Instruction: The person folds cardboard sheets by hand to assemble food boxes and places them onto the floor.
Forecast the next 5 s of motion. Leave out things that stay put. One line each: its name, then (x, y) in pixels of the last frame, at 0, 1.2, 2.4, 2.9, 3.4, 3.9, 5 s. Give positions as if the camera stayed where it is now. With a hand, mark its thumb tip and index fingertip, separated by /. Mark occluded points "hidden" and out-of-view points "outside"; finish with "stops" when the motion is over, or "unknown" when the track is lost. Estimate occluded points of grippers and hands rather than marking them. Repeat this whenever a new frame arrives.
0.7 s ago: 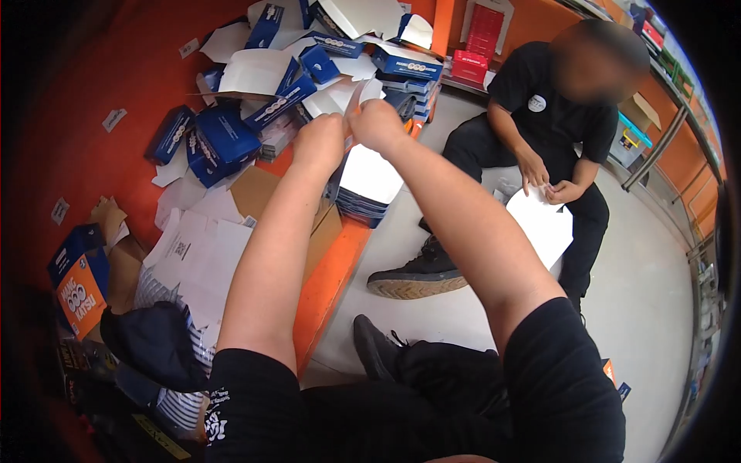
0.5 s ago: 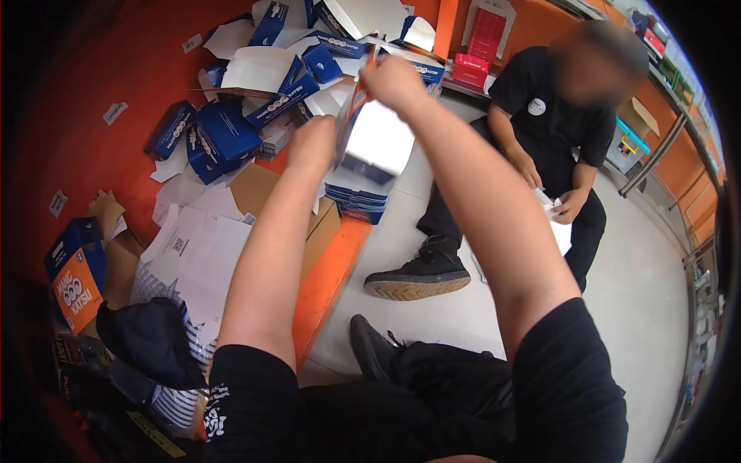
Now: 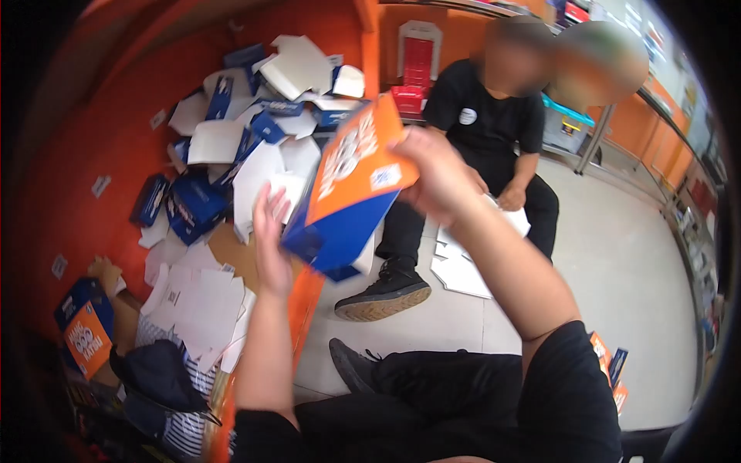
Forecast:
orange and blue cardboard food box: (345, 197) (373, 368) (392, 363) (407, 358) (391, 364) (387, 362) (423, 385)
left hand: (280, 219)/(266, 186) (319, 380)/(317, 360) (364, 381)/(335, 361) (367, 365)/(342, 348) (340, 372)/(330, 344) (337, 369)/(324, 347) (423, 412)/(416, 389)
right hand: (390, 142)/(385, 142) (437, 338)/(412, 320) (445, 317)/(431, 322) (449, 320)/(441, 315) (440, 333)/(428, 313) (439, 332)/(420, 312) (439, 366)/(429, 351)

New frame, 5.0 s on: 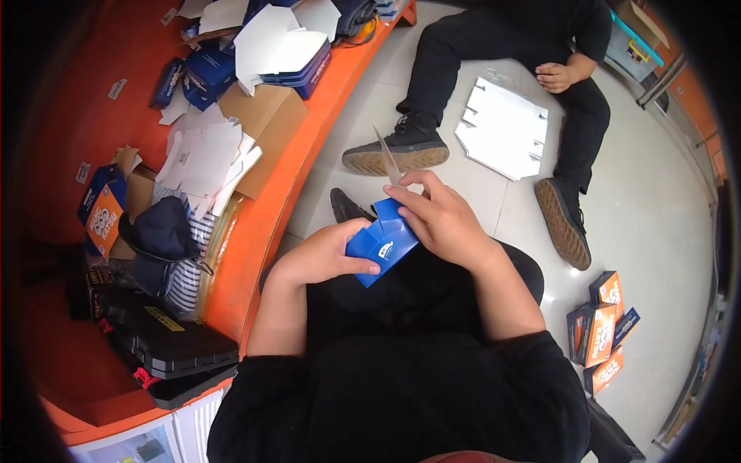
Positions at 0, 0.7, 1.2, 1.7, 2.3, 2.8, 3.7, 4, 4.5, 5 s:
orange and blue cardboard food box: (384, 235) (385, 247) (389, 250) (372, 190) (382, 179) (379, 195) (381, 234) (378, 239) (369, 230) (377, 235)
left hand: (379, 270)/(381, 240) (377, 234)/(387, 239) (387, 234)/(394, 235) (419, 238)/(409, 209) (330, 180)/(326, 162) (303, 187)/(317, 165) (312, 188)/(293, 160) (308, 212)/(273, 168) (225, 228)/(273, 176) (320, 216)/(321, 196)
right hand: (406, 215)/(395, 191) (389, 228)/(385, 222) (386, 218)/(395, 186) (419, 178)/(425, 186) (449, 152)/(430, 148) (442, 168)/(427, 151) (495, 203)/(434, 175) (437, 196)/(414, 178) (426, 179)/(411, 183) (415, 188)/(401, 191)

